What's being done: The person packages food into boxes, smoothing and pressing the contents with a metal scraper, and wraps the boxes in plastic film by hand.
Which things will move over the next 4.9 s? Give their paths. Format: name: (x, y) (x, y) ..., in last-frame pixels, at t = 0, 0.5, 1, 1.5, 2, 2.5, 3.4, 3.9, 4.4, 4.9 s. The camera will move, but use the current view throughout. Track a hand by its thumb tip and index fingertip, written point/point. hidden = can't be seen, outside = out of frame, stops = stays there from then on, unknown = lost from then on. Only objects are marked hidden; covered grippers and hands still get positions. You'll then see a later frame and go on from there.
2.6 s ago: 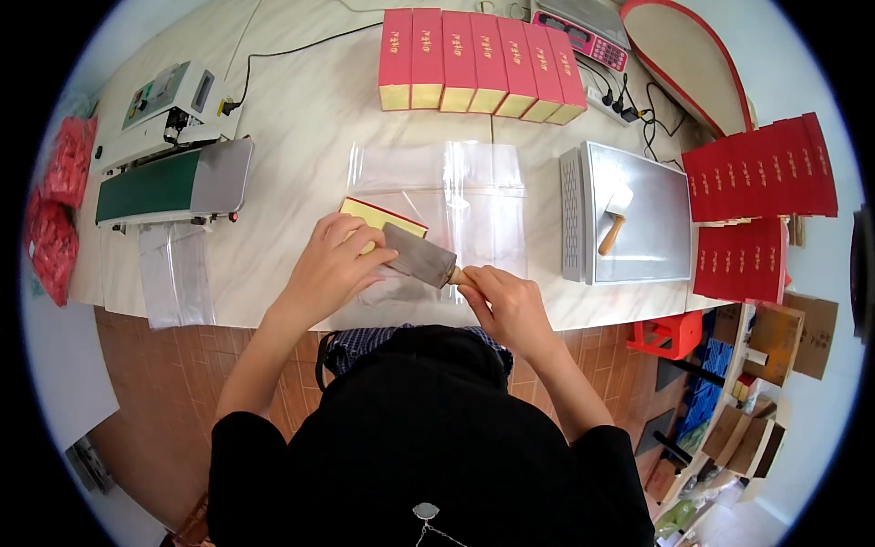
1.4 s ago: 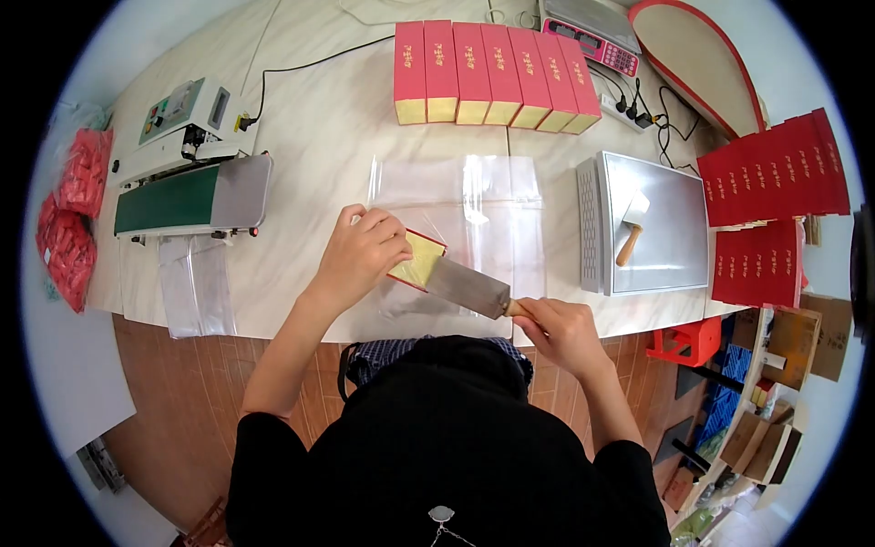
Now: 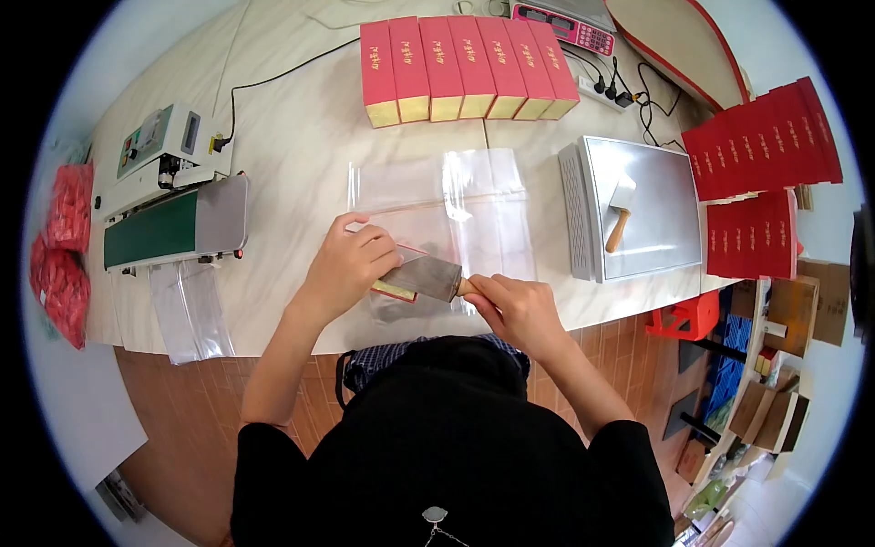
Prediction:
red and gold box in clear film: (390, 273) (380, 267) (380, 253) (481, 243) (455, 254) (387, 273) stops
metal scraper with wooden handle: (437, 280) (506, 290) (647, 242) (641, 246) stops
metal scraper with wooden handle: (621, 206) (621, 206) (621, 206) (621, 206) (621, 206) (621, 206) (548, 239) (477, 305) (440, 289) (441, 282)
left hand: (390, 265)/(392, 262) (345, 272)/(317, 217) (377, 281)/(361, 222) (485, 272)/(449, 230) (387, 266)/(385, 235) (322, 283)/(313, 255) (429, 289)/(416, 285) (400, 280)/(391, 277) (382, 275)/(385, 271) (381, 281)/(384, 275)
right hand: (468, 296)/(477, 289) (534, 294)/(533, 283) (649, 254)/(641, 257) (482, 285)/(516, 256) (452, 287)/(494, 256) (420, 304)/(427, 245) (571, 257)/(572, 248) (510, 330)/(514, 313) (477, 311)/(485, 299) (476, 303)/(480, 290)

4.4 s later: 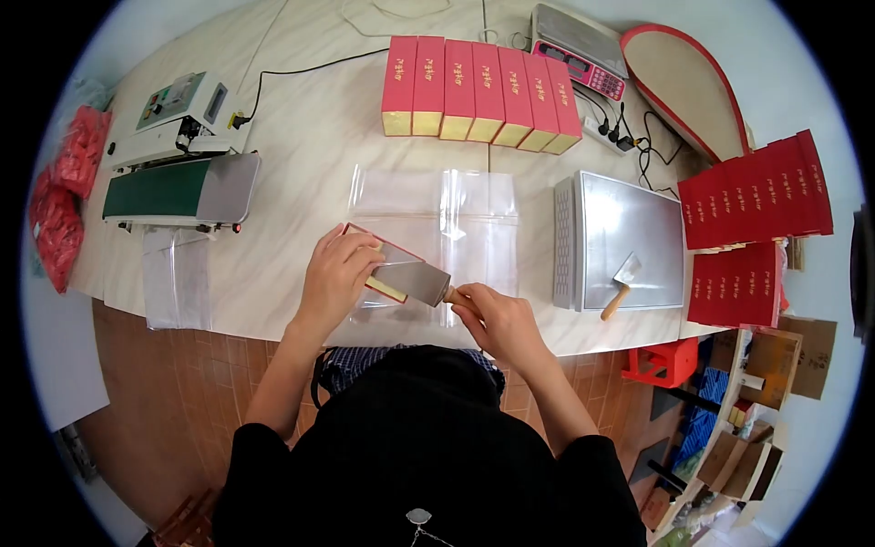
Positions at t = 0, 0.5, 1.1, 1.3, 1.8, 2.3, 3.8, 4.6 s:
metal scraper with wooden handle: (425, 283) (426, 276) (474, 294) (440, 261) (380, 274) (382, 281) (380, 280) (436, 312)
left hand: (373, 263)/(376, 258) (370, 268)/(374, 263) (361, 273)/(365, 267) (357, 274)/(361, 269) (340, 286)/(352, 251) (378, 282)/(377, 277) (312, 230)/(350, 217) (304, 238)/(345, 215)
right hand: (457, 308)/(466, 298) (457, 301)/(462, 290) (511, 317)/(516, 303) (476, 290)/(481, 275) (428, 303)/(428, 285) (426, 300)/(423, 285) (437, 302)/(437, 288) (487, 334)/(486, 317)

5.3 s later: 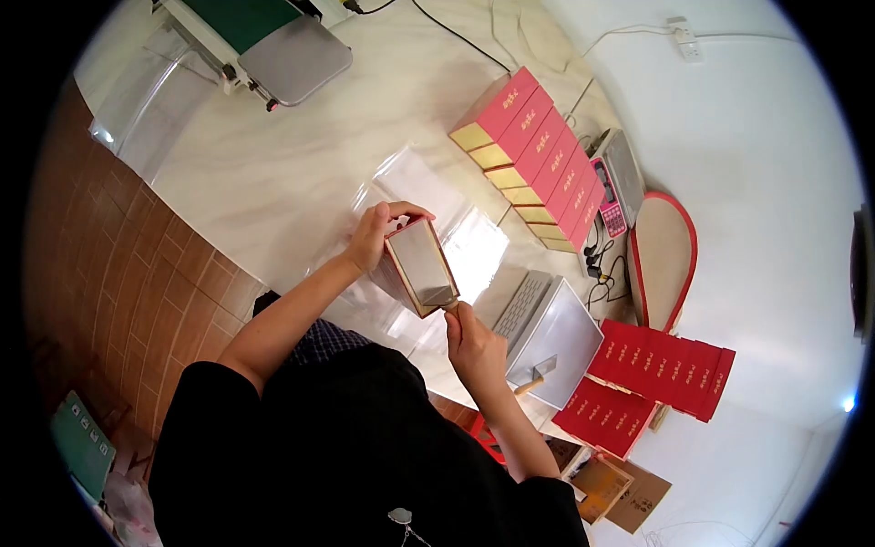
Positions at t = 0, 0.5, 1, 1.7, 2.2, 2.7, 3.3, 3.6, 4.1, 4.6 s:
red and gold box in clear film: (413, 265) (420, 266) (420, 268) (407, 260) (453, 260) (428, 164) (480, 81) (480, 90) stops
metal scraper with wooden handle: (431, 280) (433, 281) (433, 284) (551, 325) (544, 339) stops
left hand: (383, 202)/(429, 219) (391, 201)/(428, 220) (385, 200)/(426, 219) (397, 274)/(410, 212) (436, 282)/(447, 219) (412, 139)/(420, 150) (336, 165)/(343, 168) (352, 166)/(360, 170) (403, 242)/(406, 246) (554, 362)/(552, 362)
right hand: (445, 314)/(454, 311) (452, 318)/(463, 319) (451, 322)/(461, 321) (561, 342)/(544, 342) (522, 332)/(545, 330) (443, 189)/(480, 169) (474, 81)/(499, 72) (477, 109)/(496, 94) (559, 422)/(573, 430) (619, 448)/(629, 462)

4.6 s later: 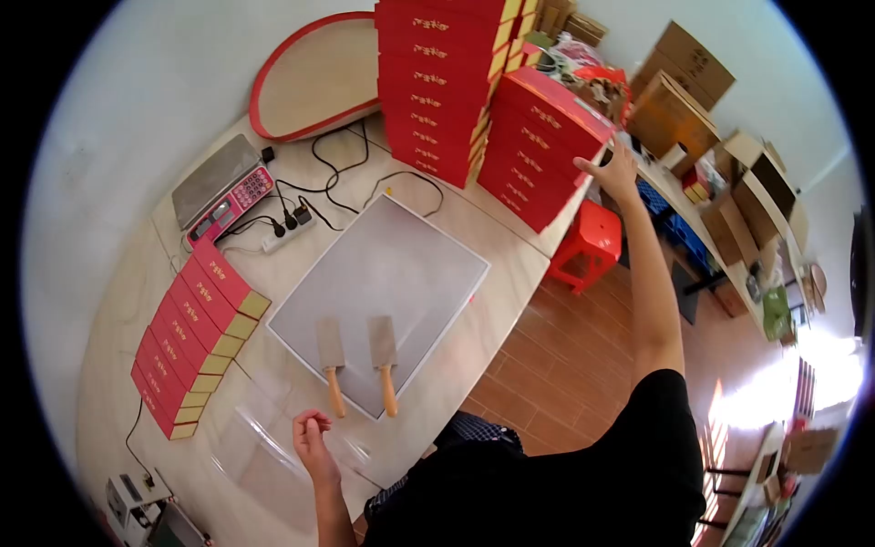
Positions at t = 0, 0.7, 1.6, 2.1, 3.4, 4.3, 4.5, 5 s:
red and gold box: (558, 109) (551, 108) (319, 496) (283, 500) (262, 466) (274, 462) stops
clear plastic film sheet: (280, 462) (280, 462) (280, 462) (280, 462) (280, 462) (285, 484) (286, 484) (276, 489)
left hand: (306, 418)/(313, 412) (347, 405)/(353, 396) (293, 473)/(304, 448) (264, 486)/(267, 471) (281, 497)/(252, 490) (266, 502)/(244, 496) (266, 498)/(246, 492) (257, 496)/(237, 485)
right hand: (574, 162)/(613, 130) (551, 133)/(566, 94) (358, 494)/(322, 458) (289, 502)/(288, 465) (264, 479)/(244, 456) (281, 528)/(260, 505) (284, 530)/(262, 501) (278, 515)/(265, 492)

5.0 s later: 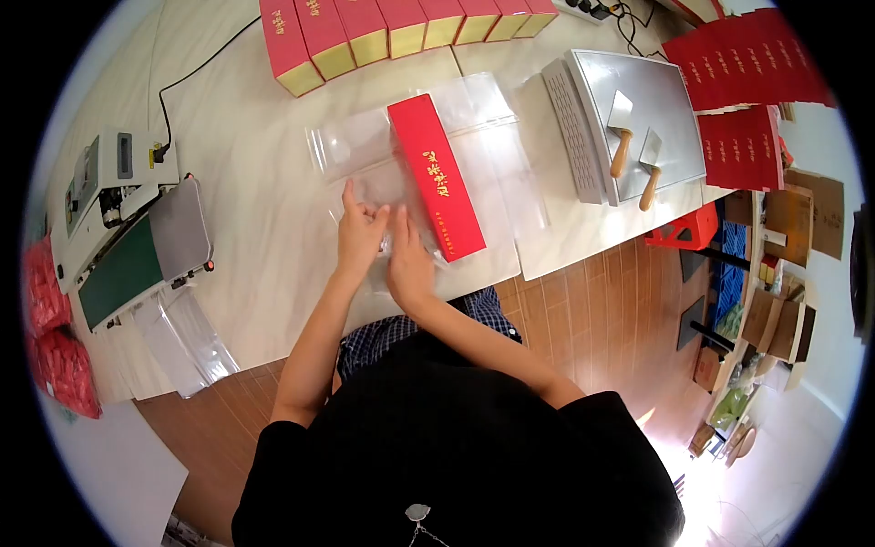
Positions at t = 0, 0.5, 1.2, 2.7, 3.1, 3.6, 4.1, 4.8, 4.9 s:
red and gold box: (436, 178) (436, 178) (435, 177) (429, 263) (429, 260) (415, 231) (405, 225) stops
clear plastic film sheet: (417, 212) (419, 202) (431, 180) (420, 215) (425, 218) (410, 221) (405, 222) (411, 221) (413, 220)
left hand: (386, 208)/(348, 183) (398, 150)/(364, 116) (423, 167)/(388, 147) (346, 158)/(350, 168) (400, 181)/(402, 174) (383, 207)/(393, 190) (386, 223)/(394, 199) (389, 232)/(396, 211) (389, 233)/(395, 211)
right hand: (389, 251)/(410, 207) (458, 258)/(464, 264) (456, 215)/(479, 184) (456, 279)/(416, 245) (451, 279)/(417, 241) (431, 254)/(396, 207) (430, 245)/(408, 215) (514, 183)/(514, 185) (535, 188)/(534, 189)

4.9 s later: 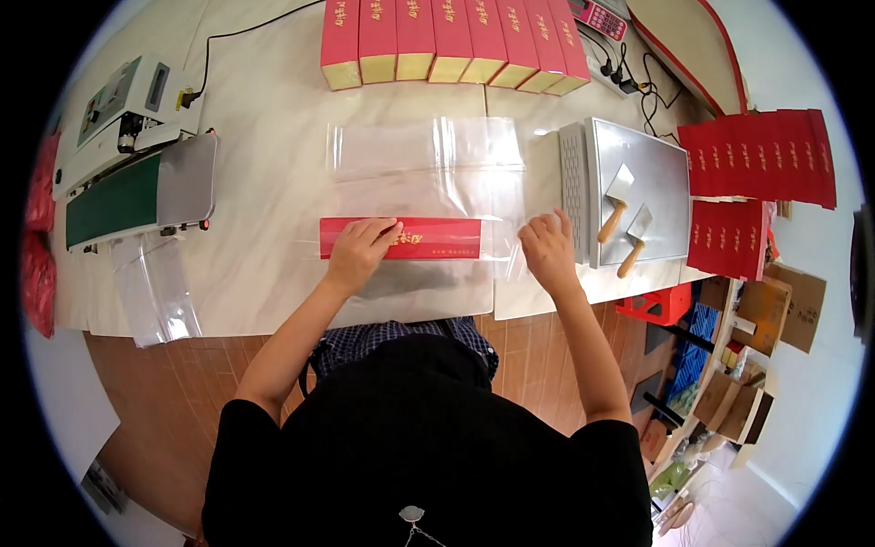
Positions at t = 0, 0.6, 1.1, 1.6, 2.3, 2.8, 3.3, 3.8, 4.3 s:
clear plastic film sheet: (410, 238) (408, 240) (390, 239) (395, 240) stops
left hand: (385, 244)/(397, 225) (374, 254)/(380, 234) (300, 217)/(315, 230) (316, 234)/(317, 245) (371, 272)/(372, 239) (366, 268)/(362, 250) (362, 260)/(353, 254) stops
right hand: (528, 236)/(527, 237) (417, 264)/(420, 221) (422, 261)/(419, 221) (422, 261)/(423, 220) (428, 260)/(425, 226) (423, 269)/(422, 261) (502, 250)/(502, 250) (427, 262)/(426, 231) (427, 260)/(400, 226)

